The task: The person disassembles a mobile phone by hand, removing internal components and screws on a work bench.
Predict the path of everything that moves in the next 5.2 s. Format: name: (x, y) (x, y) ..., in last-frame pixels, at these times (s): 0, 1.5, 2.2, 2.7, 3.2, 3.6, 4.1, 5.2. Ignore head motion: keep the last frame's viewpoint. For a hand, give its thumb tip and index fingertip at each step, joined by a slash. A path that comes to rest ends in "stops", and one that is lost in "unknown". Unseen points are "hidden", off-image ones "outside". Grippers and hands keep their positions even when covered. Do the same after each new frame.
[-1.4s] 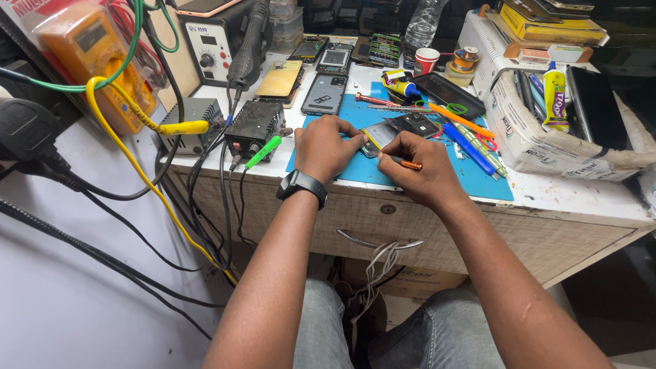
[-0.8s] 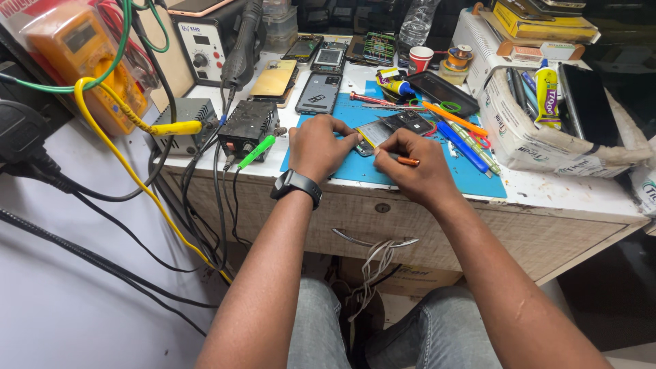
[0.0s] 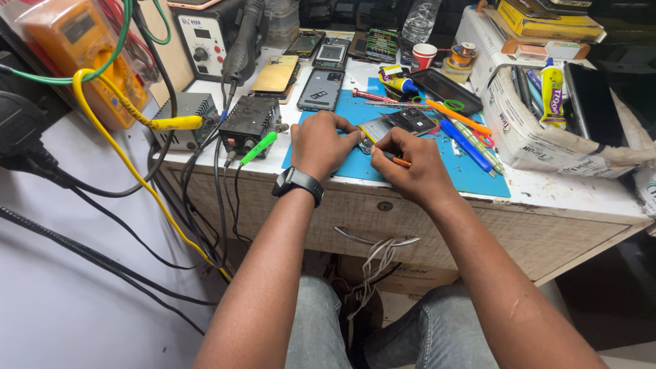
thin orange-handled screwdriver: (397, 160) (404, 158) (409, 155) (405, 157) (383, 150) (405, 148) (435, 145) (405, 150)
right hand: (374, 155)/(381, 154) (380, 153)/(386, 153) (383, 143)/(391, 145) (383, 143)/(385, 133) (364, 154)/(369, 144) (377, 146)/(369, 142) (420, 135)/(425, 134) (380, 146)/(383, 141)

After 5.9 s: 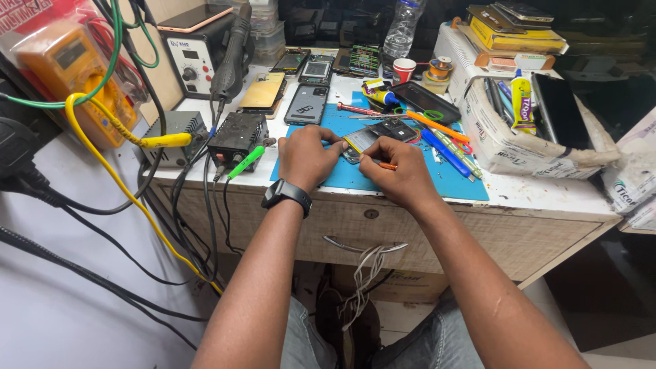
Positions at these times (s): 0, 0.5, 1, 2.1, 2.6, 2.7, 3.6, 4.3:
right hand: (363, 162)/(367, 161) (364, 159)/(369, 159) (364, 161)/(369, 161) (362, 156)/(369, 160) (364, 153)/(371, 157) (362, 158)/(368, 161) (360, 157)/(368, 161) (367, 147)/(375, 151)

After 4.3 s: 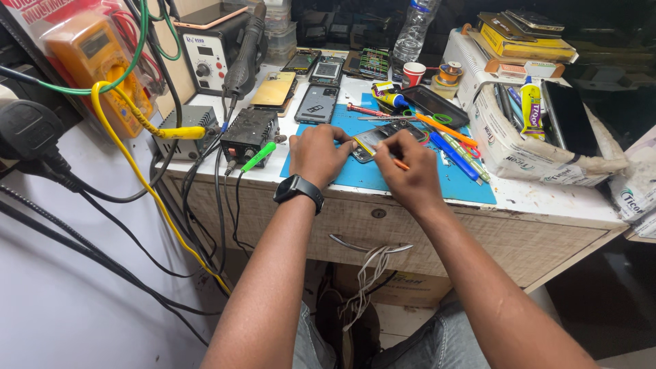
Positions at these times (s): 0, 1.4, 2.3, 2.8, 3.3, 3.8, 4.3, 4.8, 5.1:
right hand: (379, 147)/(386, 152) (416, 157)/(426, 151) (376, 157)/(378, 156) stops

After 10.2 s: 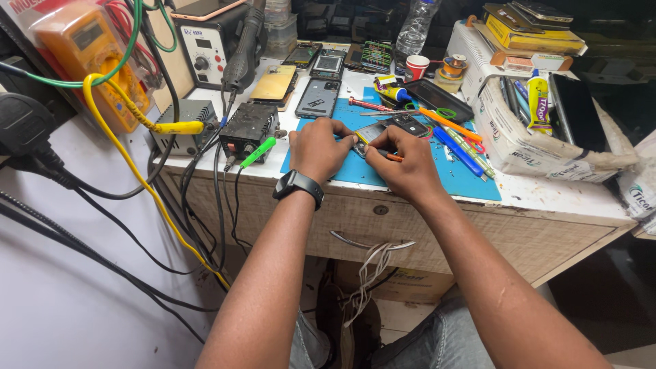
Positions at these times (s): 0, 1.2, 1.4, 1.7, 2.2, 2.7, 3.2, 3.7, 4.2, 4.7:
thin orange-handled screwdriver: (390, 156) (396, 153) (394, 155) (390, 154) (392, 152) (388, 153) (382, 153) (390, 155) (399, 157) (407, 159)
right hand: (368, 152)/(375, 151) (372, 147)/(378, 148) (371, 150)/(376, 152) (368, 150)/(373, 152) (370, 148)/(375, 151) (368, 147)/(376, 148) (364, 153)/(365, 144) (363, 153)/(363, 140) (361, 155)/(365, 139) (393, 158)/(393, 139)

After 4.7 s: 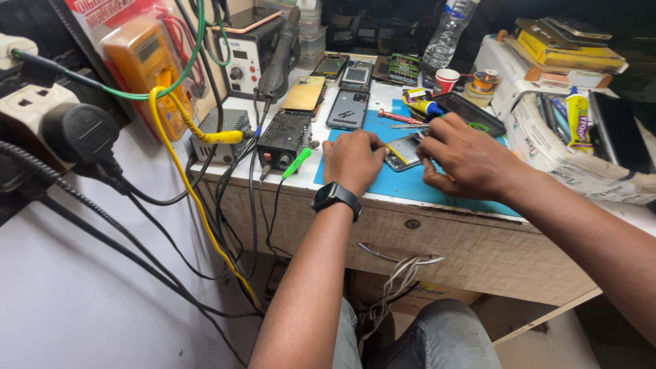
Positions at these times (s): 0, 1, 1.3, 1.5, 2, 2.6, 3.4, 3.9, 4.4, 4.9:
thin orange-handled screwdriver: (443, 173) (433, 125) hidden hidden hidden hidden hidden hidden hidden hidden
right hand: (428, 171)/(428, 152) (447, 133)/(433, 119) (416, 161)/(408, 151) (421, 168)/(407, 160) (417, 165)/(408, 162) (413, 165)/(405, 164) (412, 163)/(407, 162) (412, 161)/(407, 159) (411, 154)/(406, 149) (407, 164)/(396, 155)

